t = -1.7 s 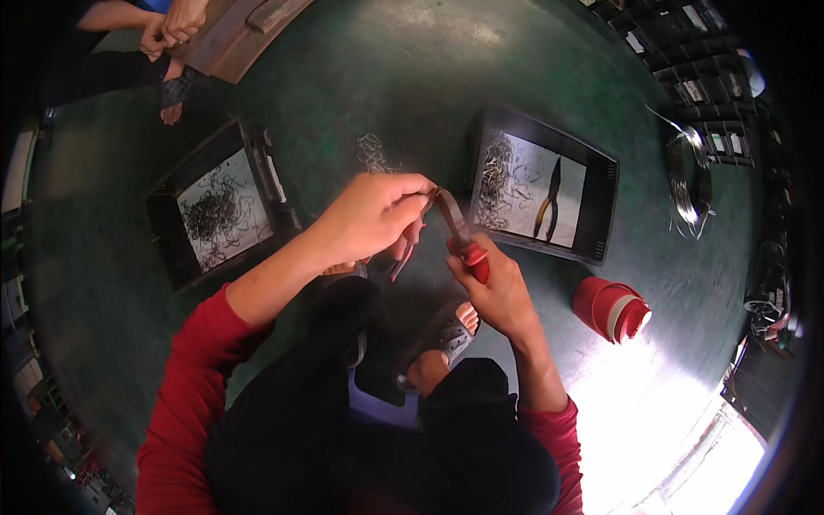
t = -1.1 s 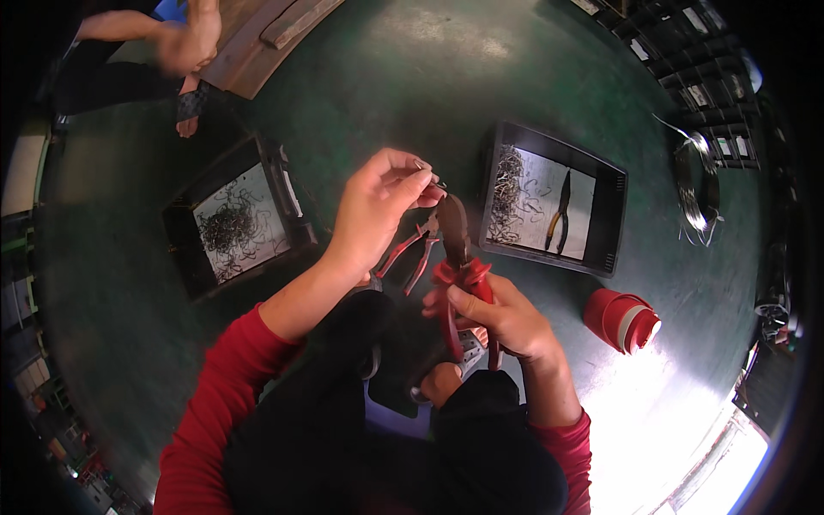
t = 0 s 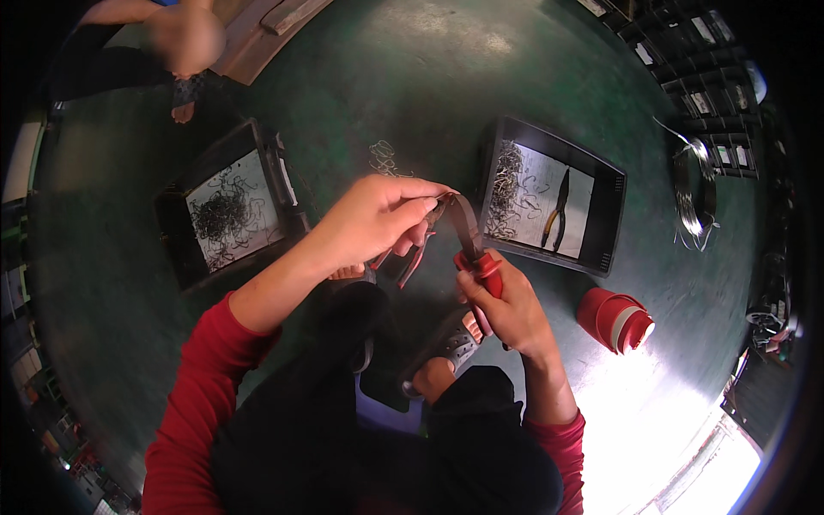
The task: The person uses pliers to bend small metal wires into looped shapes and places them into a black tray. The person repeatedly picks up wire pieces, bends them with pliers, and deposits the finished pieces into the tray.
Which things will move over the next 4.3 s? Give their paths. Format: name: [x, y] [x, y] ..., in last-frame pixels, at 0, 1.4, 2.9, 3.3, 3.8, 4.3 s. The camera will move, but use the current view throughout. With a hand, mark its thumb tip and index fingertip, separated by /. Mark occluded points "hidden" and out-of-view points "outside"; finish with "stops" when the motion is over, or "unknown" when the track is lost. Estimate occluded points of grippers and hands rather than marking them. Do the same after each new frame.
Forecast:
large pliers with thick red handles: [476, 259] [489, 251] [568, 249] [497, 252] [463, 258] [468, 261]
small bent wire hook: [440, 196] [350, 212] [372, 203] [411, 202] [431, 205] [442, 206]
left hand: [429, 203]/[451, 195] [352, 216]/[350, 211] [369, 201]/[366, 197] [396, 203]/[393, 199] [415, 208]/[418, 200] [423, 210]/[426, 200]
right hand: [460, 276]/[466, 271] [474, 265]/[480, 257] [554, 255]/[549, 246] [483, 262]/[488, 249] [450, 272]/[458, 264] [456, 272]/[465, 267]

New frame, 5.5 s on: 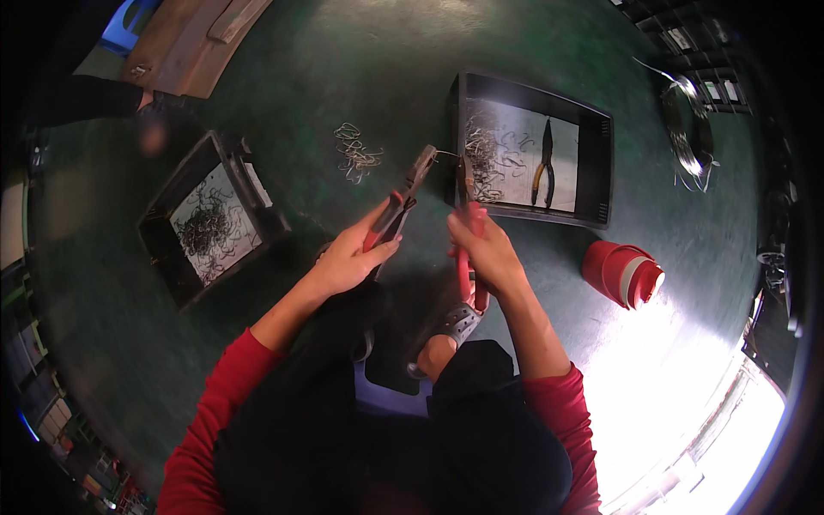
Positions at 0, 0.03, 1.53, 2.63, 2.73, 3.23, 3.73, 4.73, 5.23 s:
large pliers with thick red handles: [469, 212] [469, 213] [485, 194] [454, 227] [452, 227] [452, 230] [455, 230] [458, 233] [442, 236]
pliers with slim red and black handles: [400, 203] [401, 203] [407, 208] [383, 211] stops
small bent wire hook: [445, 153] [446, 153] [454, 142] [416, 167] [415, 169] [409, 175] [412, 183] [399, 150] [414, 161]
left hand: [395, 245]/[394, 200] [395, 246]/[394, 201] [399, 252]/[403, 211] [396, 175]/[413, 167] [397, 177]/[415, 169] [398, 182]/[414, 175] [396, 192]/[414, 188] [400, 158]/[407, 158] [397, 159]/[400, 156]
right hand: [448, 219]/[453, 224] [448, 218]/[454, 223] [469, 206]/[490, 201] [445, 247]/[445, 230] [443, 250]/[441, 234] [441, 249]/[444, 241] [441, 247]/[450, 234] [443, 254]/[442, 245] [431, 248]/[418, 251]

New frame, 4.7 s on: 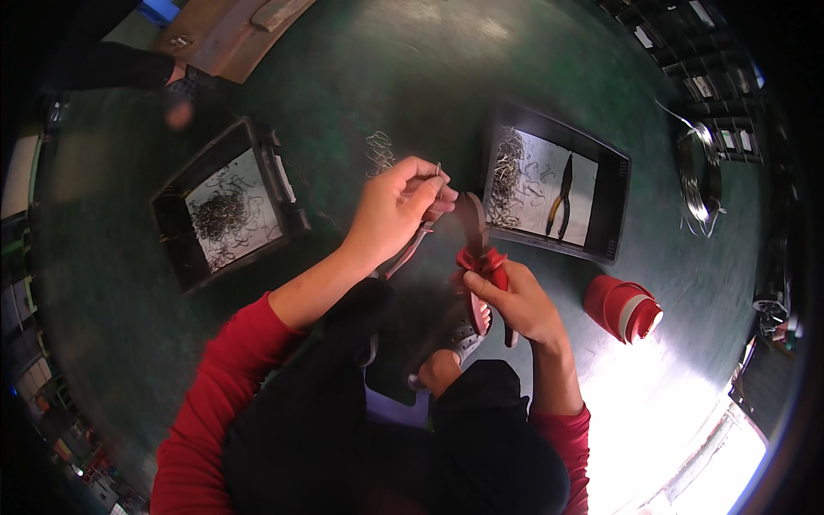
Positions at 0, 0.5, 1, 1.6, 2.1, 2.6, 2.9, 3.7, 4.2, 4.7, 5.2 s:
large pliers with thick red handles: [480, 259] [469, 261] [485, 252] [489, 247] [490, 250] [488, 251] [494, 248] [508, 239] [453, 361] [551, 247] [544, 245]
small bent wire hook: [438, 173] [453, 185] [452, 194] [457, 192] [459, 195] [458, 197] [415, 196] [357, 196] [365, 194] [365, 198] [372, 202]
left hand: [439, 180]/[444, 181] [438, 181]/[441, 179] [436, 190]/[450, 196] [445, 202]/[461, 192] [449, 207]/[465, 201] [444, 209]/[460, 200] [371, 199]/[366, 196] [354, 196]/[350, 191] [367, 197]/[362, 192] stops
right hand: [465, 277]/[463, 268] [459, 270]/[442, 272] [470, 266]/[477, 257] [473, 259]/[478, 250] [469, 258]/[479, 248] [467, 257]/[480, 244] [476, 257]/[488, 251] [491, 256]/[506, 242] [408, 335]/[401, 291] [539, 271]/[556, 246] [532, 267]/[549, 247]

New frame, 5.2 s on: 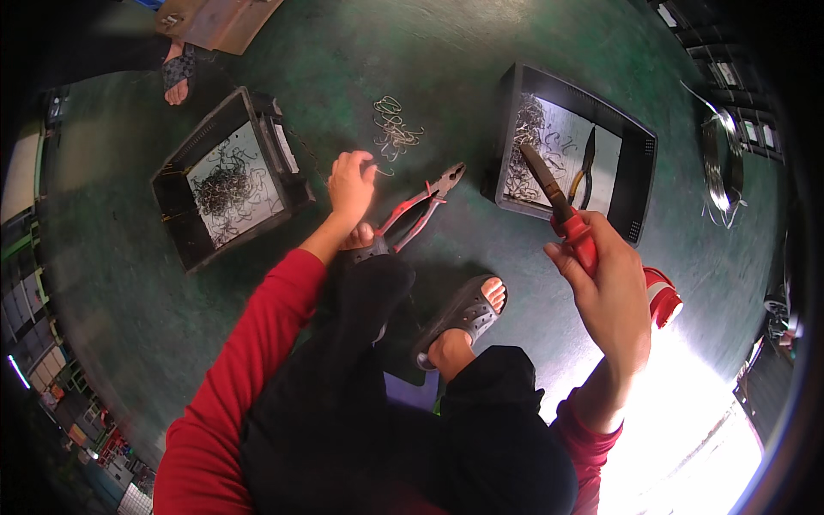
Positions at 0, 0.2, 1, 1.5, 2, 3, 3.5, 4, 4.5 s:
large pliers with thick red handles: [569, 224] [554, 217] [514, 197] [482, 233] [482, 234] [475, 234] [474, 235] [486, 235] [481, 242]
small bent wire hook: [381, 171] [389, 162] [463, 189] [446, 156] [437, 157] [437, 175] [437, 180] [425, 170] [431, 171]
left hand: [372, 168]/[368, 158] [382, 160]/[378, 153] [459, 194]/[462, 188] [424, 162]/[438, 150] [424, 164]/[436, 164] [429, 181]/[438, 197] [428, 188]/[436, 204] [413, 179]/[423, 189] [413, 176]/[426, 182]
right hand: [555, 248]/[574, 226] [539, 240]/[552, 216] [479, 210]/[483, 199] [467, 252]/[475, 235] [465, 254]/[473, 239] [462, 259]/[474, 220] [464, 263]/[474, 222] [474, 266]/[478, 227] [466, 272]/[476, 231]

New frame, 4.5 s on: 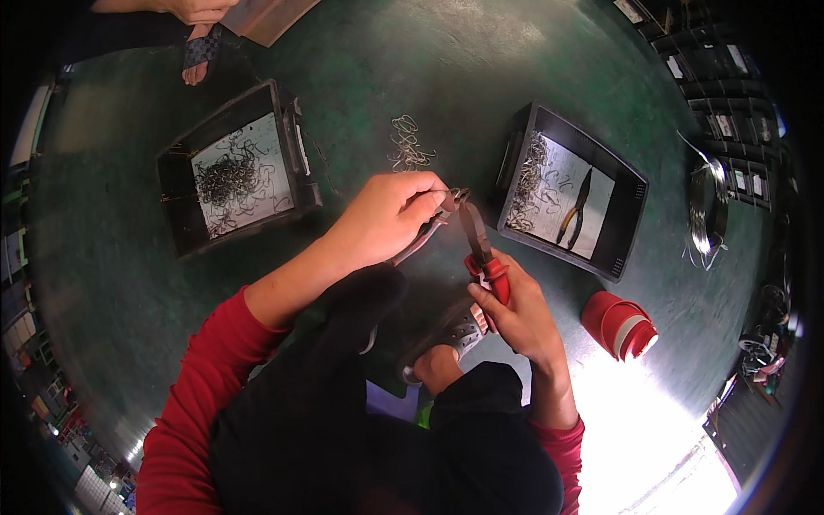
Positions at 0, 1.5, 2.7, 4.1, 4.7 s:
large pliers with thick red handles: [485, 264] [484, 272] [484, 268] [485, 285] [480, 283]
small bent wire hook: [452, 193] [456, 210] [463, 214] hidden hidden
left hand: [435, 196]/[445, 203] [442, 217]/[443, 226] [451, 222]/[446, 230] [407, 158]/[409, 155] [402, 124]/[404, 120]
right hand: [471, 290]/[481, 254] [466, 285]/[473, 281] [464, 277]/[473, 270] [473, 292]/[479, 290] [471, 292]/[478, 291]

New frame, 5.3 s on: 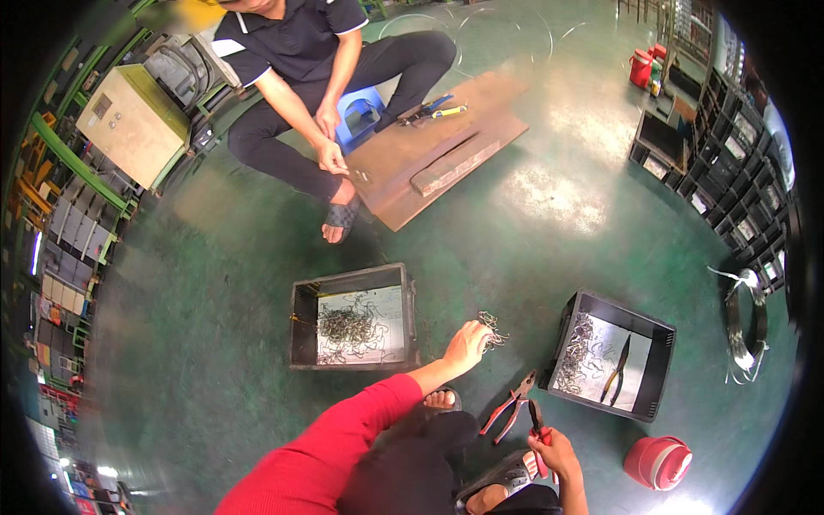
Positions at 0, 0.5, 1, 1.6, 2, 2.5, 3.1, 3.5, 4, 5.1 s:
large pliers with thick red handles: [539, 433] [630, 397] [592, 440] [580, 459] [584, 455] [597, 453] [602, 447] [602, 443] [603, 440] [589, 433]
small bent wire hook: hidden [578, 340] [574, 361] [566, 387] [566, 382] hidden hidden hidden hidden [599, 348]
left hand: [487, 336]/[492, 331] [564, 340]/[572, 341] [558, 371]/[580, 362] [550, 400]/[573, 389] [552, 399]/[573, 385] [574, 452]/[578, 410] [584, 457]/[579, 422] [582, 448]/[568, 423] [585, 443]/[569, 421] [577, 358]/[583, 353]
right hand: [531, 440]/[538, 438] [611, 419]/[598, 391] [565, 460]/[562, 436] [550, 477]/[554, 455] [553, 477]/[559, 455] [566, 463]/[582, 447] [575, 444]/[594, 432] [575, 439]/[596, 429] [578, 435]/[598, 425] [561, 449]/[564, 425]

